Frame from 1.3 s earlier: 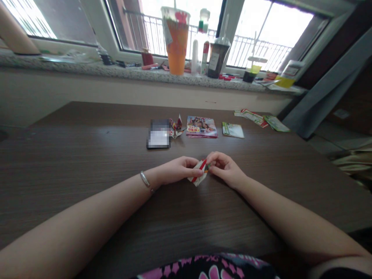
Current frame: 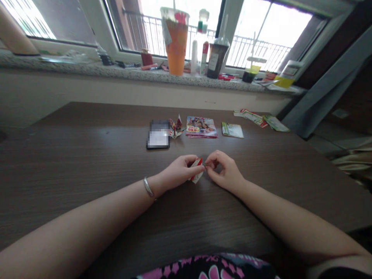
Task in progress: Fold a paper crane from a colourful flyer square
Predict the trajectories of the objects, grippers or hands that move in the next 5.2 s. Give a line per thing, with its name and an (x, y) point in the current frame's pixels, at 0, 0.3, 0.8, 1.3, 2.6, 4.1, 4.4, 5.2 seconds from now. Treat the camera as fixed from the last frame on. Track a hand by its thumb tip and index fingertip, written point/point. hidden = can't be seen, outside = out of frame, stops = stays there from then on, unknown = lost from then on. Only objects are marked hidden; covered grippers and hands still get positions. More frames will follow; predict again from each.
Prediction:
white and red paper crane: (198, 170) (198, 171) (198, 171) (197, 165) (196, 164) (199, 163) (202, 160) (203, 163)
left hand: (207, 169)/(197, 172) (208, 170)/(198, 173) (207, 168)/(198, 174) (204, 164)/(200, 168) (205, 164)/(201, 167) (205, 163)/(204, 157) (205, 167)/(203, 165) (204, 167)/(199, 169)

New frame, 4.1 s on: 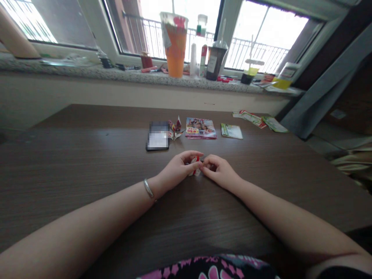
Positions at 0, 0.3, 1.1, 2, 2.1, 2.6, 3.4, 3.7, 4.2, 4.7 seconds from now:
white and red paper crane: (198, 164) (201, 161) (202, 164) (203, 167) (203, 167) (203, 174) (202, 172) (202, 171) (202, 168) (204, 165)
left hand: (203, 164)/(203, 158) (204, 168)/(202, 166) (203, 168)/(197, 171) (203, 170)/(201, 171) (203, 169)/(201, 170) (201, 176)/(200, 177) (203, 173)/(201, 175) (203, 172)/(202, 174) (205, 169)/(199, 165) (201, 163)/(196, 160)
right hand: (201, 168)/(204, 170) (204, 165)/(209, 165) (202, 168)/(209, 170) (207, 161)/(206, 167) (207, 161)/(206, 166) (207, 170)/(202, 167) (208, 166)/(203, 163) (207, 165)/(203, 162) (206, 162)/(207, 161) (205, 162)/(208, 164)

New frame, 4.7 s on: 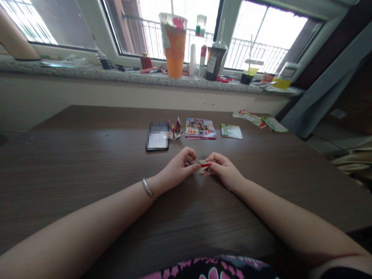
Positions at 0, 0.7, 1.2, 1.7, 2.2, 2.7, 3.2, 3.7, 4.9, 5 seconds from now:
white and red paper crane: (203, 166) (204, 156) (202, 158) (202, 157) (203, 159) stops
left hand: (201, 164)/(195, 161) (202, 162)/(205, 158) (201, 161)/(206, 159) (193, 153)/(196, 160) (196, 157)/(199, 163) (200, 161)/(197, 160) (201, 161)/(197, 165) stops
right hand: (204, 164)/(208, 165) (207, 160)/(206, 160) (207, 162)/(206, 163) (211, 156)/(217, 160) (207, 157)/(212, 159) (205, 160)/(209, 163) (204, 162)/(206, 163) (206, 159)/(211, 164) (207, 159)/(208, 164) (207, 159)/(206, 163)

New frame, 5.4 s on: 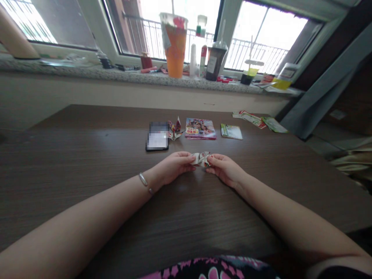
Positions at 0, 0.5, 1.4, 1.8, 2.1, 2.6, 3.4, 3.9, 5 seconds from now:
white and red paper crane: (201, 160) (202, 159) (202, 158) (202, 157) (202, 156) (202, 157) (201, 154) (203, 149) (208, 148)
left hand: (198, 159)/(197, 161) (198, 158)/(197, 160) (198, 159)/(197, 158) (197, 157)/(199, 156) (197, 154)/(200, 154) (196, 154)/(199, 154) (187, 145)/(186, 152) (187, 147)/(188, 151) (195, 158)/(197, 164)
right hand: (207, 158)/(205, 160) (207, 157)/(206, 159) (207, 157)/(205, 159) (207, 156)/(206, 158) (208, 155)/(205, 155) (209, 154)/(205, 154) (216, 145)/(215, 153) (214, 152)/(218, 150) (212, 150)/(213, 151)

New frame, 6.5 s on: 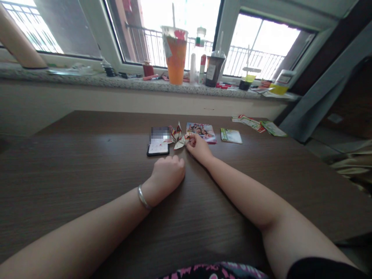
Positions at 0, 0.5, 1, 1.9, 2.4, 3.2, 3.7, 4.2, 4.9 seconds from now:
colourful flyer square: (201, 132) (200, 133) (201, 132) (203, 149) (199, 163) (205, 172) (207, 181) (204, 180) (201, 179)
left hand: (183, 166)/(179, 168) (183, 167)/(178, 169) (184, 166)/(178, 169) (181, 165)/(179, 165) (194, 173)/(195, 160) (194, 181)/(203, 172) (195, 193)/(204, 174) (197, 195)/(199, 164) (197, 180)/(199, 161)
right hand: (188, 144)/(188, 139) (201, 144)/(202, 135) (203, 142)/(207, 143) (211, 164)/(213, 163) (212, 179)/(206, 176) (221, 176)/(218, 179) (218, 178)/(215, 179) (212, 170)/(210, 166) (205, 167)/(202, 168)

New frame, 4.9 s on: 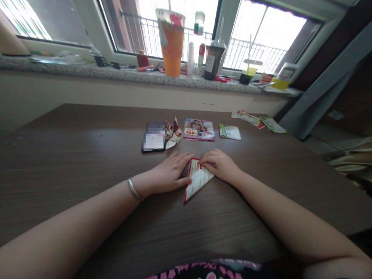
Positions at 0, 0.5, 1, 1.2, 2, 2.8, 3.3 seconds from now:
colourful flyer square: (198, 177) (195, 176) (192, 182) (192, 182) (192, 185) (194, 175) (196, 171)
left hand: (192, 178)/(195, 158) (191, 173)/(192, 152) (192, 171)/(187, 162) (192, 170)/(187, 162) (192, 170)/(188, 169) (195, 160)/(193, 160) (195, 160)/(194, 160)
right hand: (202, 165)/(198, 165) (201, 168)/(195, 164) (199, 172)/(192, 169) (198, 172)/(192, 169) (198, 172)/(194, 163) (201, 162)/(202, 163) (201, 161)/(204, 162)

